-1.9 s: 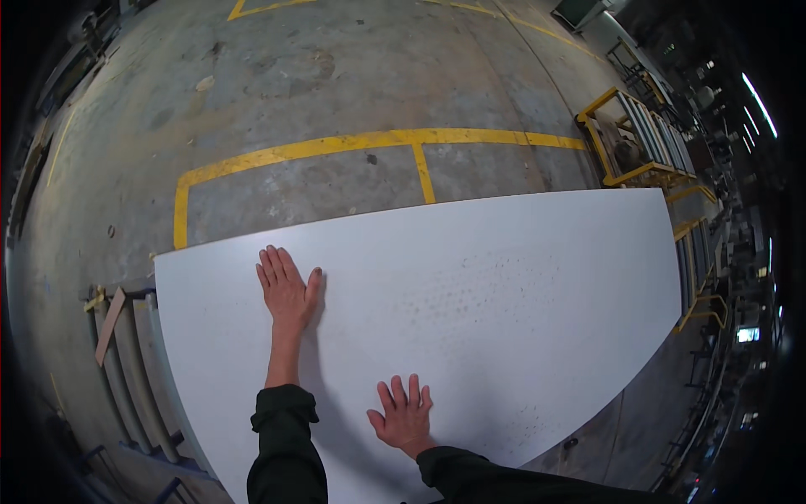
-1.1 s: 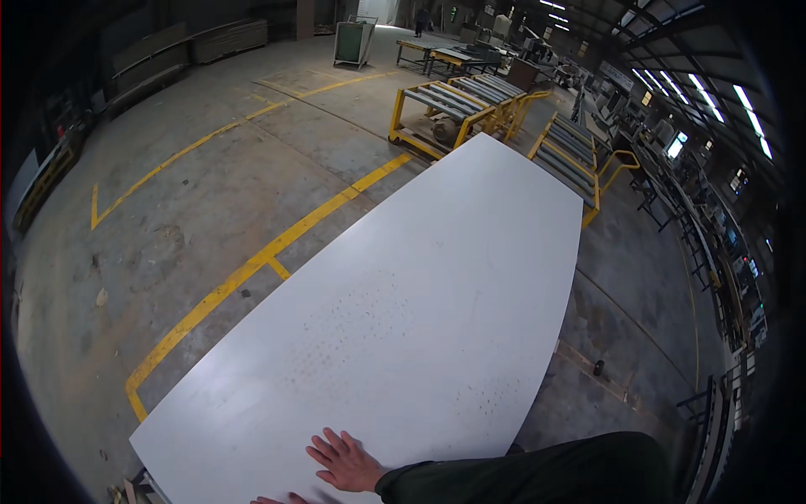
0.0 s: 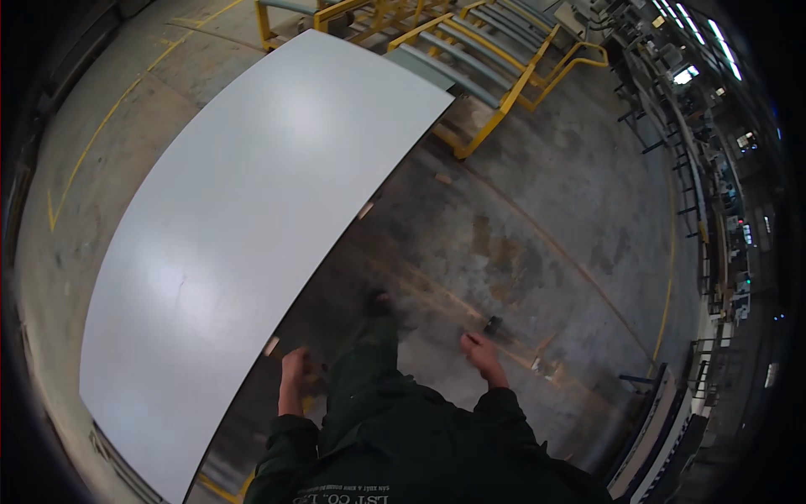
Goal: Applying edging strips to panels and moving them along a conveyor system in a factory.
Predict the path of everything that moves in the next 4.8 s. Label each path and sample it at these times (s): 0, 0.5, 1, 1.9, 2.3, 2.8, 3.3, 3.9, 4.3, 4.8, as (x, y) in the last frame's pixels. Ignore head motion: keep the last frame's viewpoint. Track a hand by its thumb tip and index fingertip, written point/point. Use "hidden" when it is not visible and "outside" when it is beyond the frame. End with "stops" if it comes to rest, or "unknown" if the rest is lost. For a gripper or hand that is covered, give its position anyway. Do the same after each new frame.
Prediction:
left hand: (304, 349)/(309, 354) (362, 227)/(367, 231) (357, 223)/(365, 223) (361, 222)/(361, 222) (356, 225)/(353, 225) (365, 216)/(359, 225) (367, 225)/(362, 232) (363, 218)/(362, 228) (361, 225)/(365, 225) (359, 225)/(362, 230)
right hand: (462, 337)/(461, 337) (511, 189)/(508, 196) (446, 91)/(447, 99) (413, 77)/(417, 92) (414, 67)/(417, 85) (415, 63)/(416, 82) (415, 66)/(418, 85) (417, 61)/(419, 80) (415, 62)/(417, 84) (414, 68)/(417, 85)

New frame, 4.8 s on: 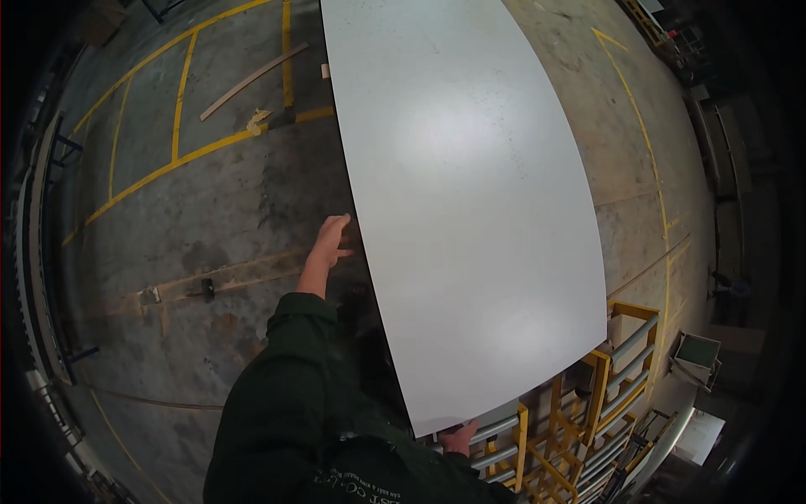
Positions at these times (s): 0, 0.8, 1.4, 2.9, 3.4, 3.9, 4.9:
large white laminate sheet: (451, 139) (453, 139) (457, 143) (437, 94) stops
left hand: (349, 215)/(346, 221) (361, 247)/(357, 246) (346, 253)/(345, 248) (285, 113)/(296, 127) (323, 57)/(339, 73) (330, 62)/(338, 78) (326, 69)/(324, 73)
right hand: (477, 414)/(456, 404) (486, 419)/(460, 409) (485, 418)/(464, 407) (430, 287)/(462, 289) (392, 238)/(434, 256) (389, 245)/(432, 264) (385, 250)/(390, 273)

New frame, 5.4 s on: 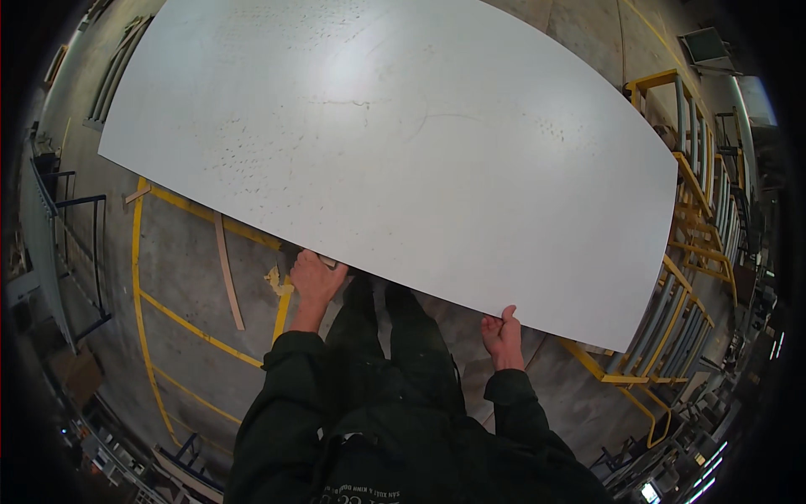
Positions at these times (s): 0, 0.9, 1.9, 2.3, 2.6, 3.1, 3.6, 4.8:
large white laminate sheet: (397, 132) (471, 141) stops
wooden spacer strip: (327, 261) (317, 244) hidden hidden hidden hidden hidden hidden
left hand: (346, 257)/(316, 253) (329, 271)/(313, 261) (536, 307)/(512, 288) (532, 307)/(506, 297) (536, 314)/(512, 308) (554, 308)/(523, 311) (553, 298)/(518, 299) (600, 278)/(578, 290)
right hand: (513, 303)/(498, 303) (497, 361)/(488, 360) (593, 379)/(586, 380) (625, 330)/(622, 330) (626, 316)/(627, 314) (627, 318)/(625, 319) (626, 308)/(623, 308) (680, 172)/(677, 175)

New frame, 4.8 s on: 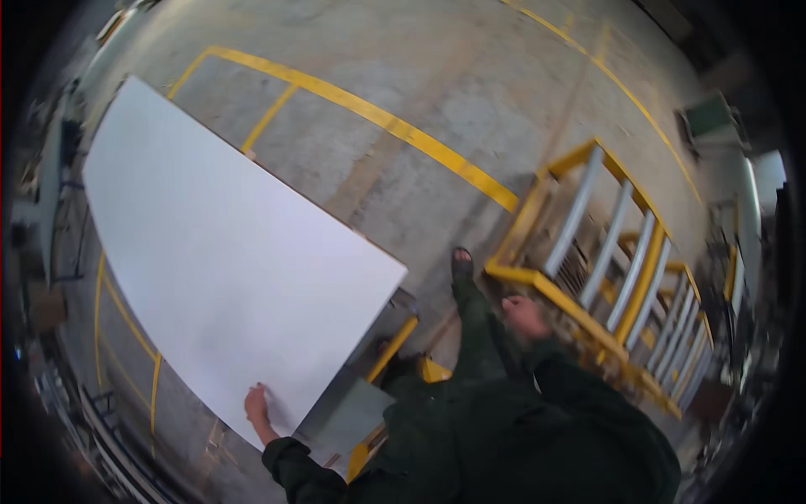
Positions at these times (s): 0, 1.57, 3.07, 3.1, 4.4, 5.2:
large white laminate sheet: (195, 239) (195, 239) (183, 224) (184, 222) (162, 173) (193, 135)
wooden spacer strip: (186, 377) (186, 377) hidden hidden (268, 143) hidden
left hand: (263, 382)/(254, 382) (298, 184)/(305, 179) (269, 149)/(282, 152) (268, 149)/(282, 153) (263, 136)/(272, 140) (241, 122)/(230, 119)
right hand: (504, 302)/(506, 305) (243, 108)/(248, 113) (200, 126)/(213, 133) (200, 127)/(213, 134) (198, 127)/(214, 133) (209, 111)/(196, 102)

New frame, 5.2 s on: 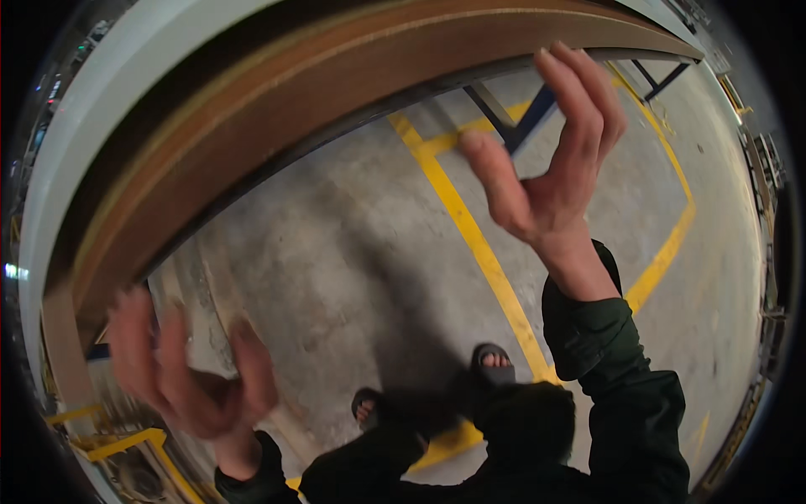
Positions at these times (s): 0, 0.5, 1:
large white laminate sheet: (145, 63) (145, 63) (122, 76)
left hand: (209, 331)/(163, 305) (152, 258)/(80, 236) unknown
right hand: (477, 130)/(539, 55) (477, 36)/(591, 2) (370, 39)/outside

